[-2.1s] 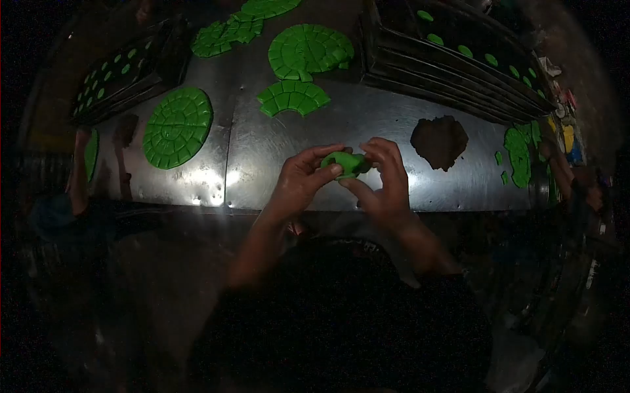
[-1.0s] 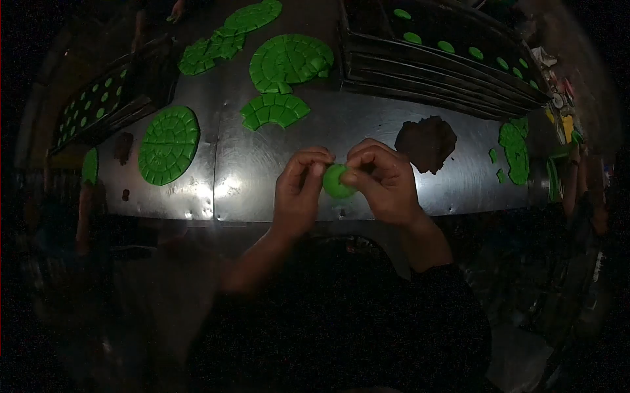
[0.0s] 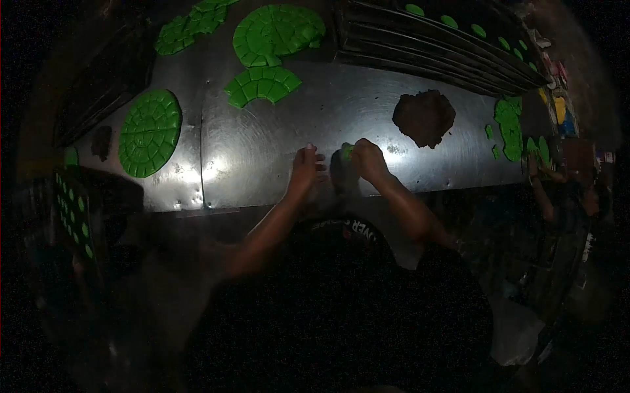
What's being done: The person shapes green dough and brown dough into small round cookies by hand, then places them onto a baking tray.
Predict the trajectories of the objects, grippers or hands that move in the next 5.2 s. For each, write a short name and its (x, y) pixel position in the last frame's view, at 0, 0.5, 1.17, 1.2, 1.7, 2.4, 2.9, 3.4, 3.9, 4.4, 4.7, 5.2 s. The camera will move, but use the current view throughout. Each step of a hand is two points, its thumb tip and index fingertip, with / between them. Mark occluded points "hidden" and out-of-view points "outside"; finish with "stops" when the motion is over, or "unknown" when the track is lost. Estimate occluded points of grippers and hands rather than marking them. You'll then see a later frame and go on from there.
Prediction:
green dough cookie: (348, 152) (368, 121) (402, 72) (416, 50) (433, 24) (445, 3) stops
green dough cookie: hidden hidden (233, 102) (234, 101) (232, 104) (274, 122) (306, 146) (340, 113) (318, 118) (335, 122) (345, 121) (339, 101)
left hand: (310, 145)/(318, 151) (234, 154)/(238, 153) (231, 106)/(228, 111) (233, 108)/(228, 114) (219, 122)/(218, 122) (267, 128)/(266, 116) (268, 118)/(289, 132) (320, 102)/(339, 113) (314, 114)/(320, 116) (318, 107)/(332, 111) (340, 119)/(345, 115) (333, 95)/(334, 90)
right hand: (353, 152)/(354, 149) (318, 133)/(324, 111) (410, 78)/(401, 65) (425, 56)/(416, 44) outside (359, 103)/(358, 89) (295, 145)/(310, 138) (343, 142)/(340, 130) (419, 143)/(425, 140) (393, 140)/(389, 138) (356, 132)/(353, 121) (351, 117)/(349, 107)

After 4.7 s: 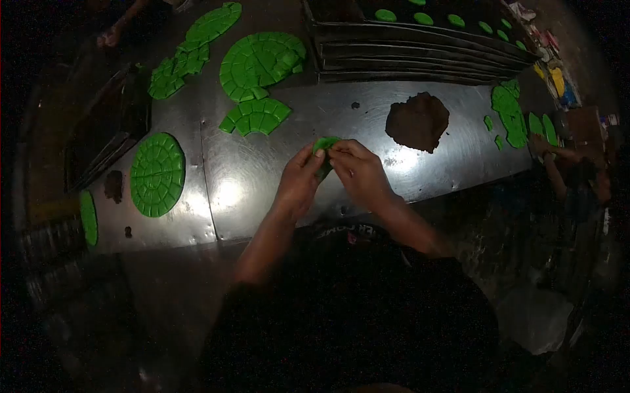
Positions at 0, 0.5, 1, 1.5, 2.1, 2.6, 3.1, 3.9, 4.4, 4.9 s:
green dough cookie: (326, 150) (318, 132) (325, 107) (336, 124) (324, 197) (311, 195) (335, 168) (337, 175) (408, 56) outside
left hand: (320, 150)/(327, 143) (313, 126)/(314, 119) (320, 105)/(319, 92) (316, 182)/(313, 129) (308, 186)/(316, 175) (279, 158)/(308, 178) (298, 168)/(303, 170) (211, 135)/(221, 140) (206, 143)/(205, 143) (213, 135)/(208, 131)
right hand: (337, 161)/(332, 150) (332, 145)/(328, 136) (336, 113)/(339, 96) (345, 136)/(349, 119) (331, 198)/(332, 185) (318, 198)/(316, 180) (338, 171)/(338, 170) (324, 160)/(320, 145) (415, 59)/(409, 51) (398, 12)/(396, 2)

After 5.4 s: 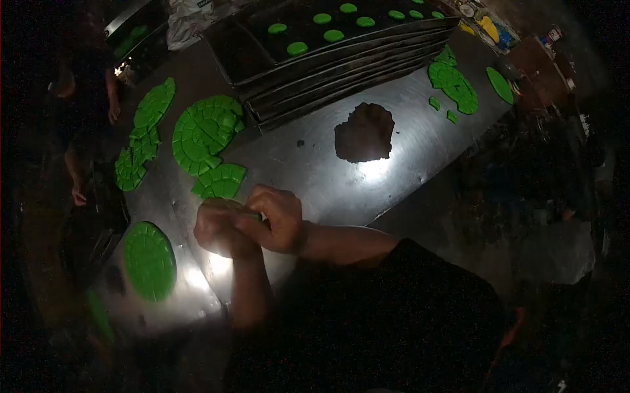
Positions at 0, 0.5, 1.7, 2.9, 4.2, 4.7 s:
green dough cookie: (254, 213) (302, 182) (261, 186) (243, 182) (256, 293) (261, 272)
left hand: (212, 213)/(227, 211) (281, 182)/(290, 181) (264, 189)/(272, 177) (262, 191)/(257, 172) (230, 233)/(257, 229) (246, 211)/(282, 208)
right hand: (234, 219)/(244, 214) (301, 206)/(296, 200) (286, 194)/(280, 188) (278, 187)/(275, 164) (275, 259)/(275, 244) (286, 247)/(279, 236)

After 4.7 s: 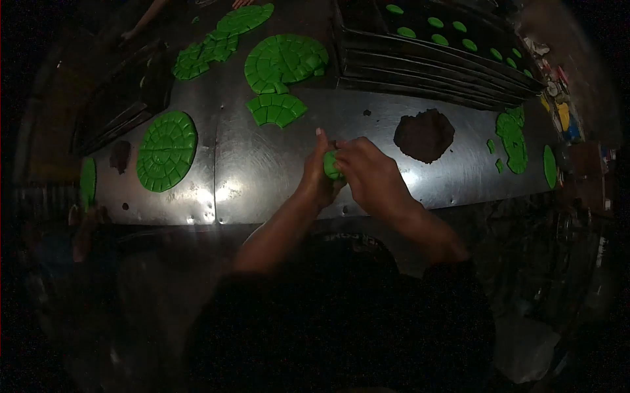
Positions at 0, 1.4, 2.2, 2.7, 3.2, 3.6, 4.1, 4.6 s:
green dough cookie: (333, 164) (388, 137) (483, 35) stops
green dough cookie: hidden hidden (336, 78) (331, 138) (338, 135) (334, 128) (360, 137) (361, 126)
small brown dough piece: hidden hidden hidden hidden hidden (427, 154) (375, 139) (366, 128)
left hand: (313, 128)/(345, 145) (252, 113)/(248, 111) (322, 82)/(314, 69) (308, 107)/(323, 127) (336, 129)/(338, 133) (329, 121)/(334, 126) (346, 121)/(359, 131) (358, 123)/(361, 123)
right hand: (339, 174)/(339, 160) (394, 136)/(388, 128) (348, 84)/(349, 56) (333, 119)/(341, 128) (408, 158)/(411, 151) (429, 159)/(426, 154) (382, 145)/(381, 138) (377, 124)/(375, 121)

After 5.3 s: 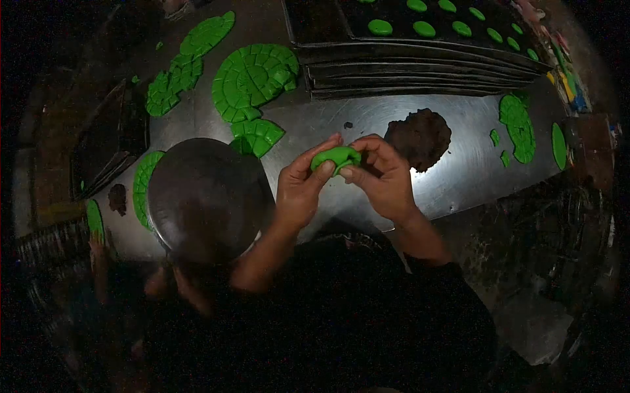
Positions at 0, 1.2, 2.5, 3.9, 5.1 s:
green dough cookie: (336, 159) (322, 188) hidden (501, 24) (501, 24)
left hand: (330, 165)/(333, 139) (278, 211)/(304, 215) (237, 192)/(242, 184) (229, 152)/(226, 140) (311, 159)/(330, 160)
right hand: (343, 170)/(347, 152) (316, 253)/(327, 243) (312, 183)/(316, 162) (482, 10)/(478, 3) (334, 190)/(334, 179)

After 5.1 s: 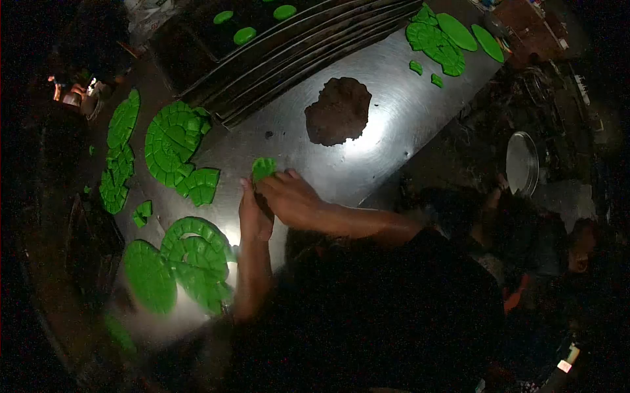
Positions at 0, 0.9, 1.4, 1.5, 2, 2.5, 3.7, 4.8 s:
green dough cookie: (263, 170) (241, 199) (245, 212) (250, 208) (233, 168) (221, 201) (256, 282) (290, 197)
small brown dough piece: hidden (336, 151) (250, 211) (253, 207) hidden hidden hidden hidden
left hand: (239, 184)/(259, 175) (217, 193)/(242, 180) (237, 206)/(244, 187) (237, 205)/(247, 186) (198, 167)/(240, 152) (220, 208)/(218, 177) (230, 272)/(241, 263) (239, 228)/(245, 223)
right hand: (268, 200)/(264, 190) (337, 152)/(335, 153) (261, 211)/(256, 205) (262, 190)/(256, 183) (245, 184)/(234, 166) (234, 211)/(217, 178) (257, 284)/(253, 272) (293, 194)/(291, 190)

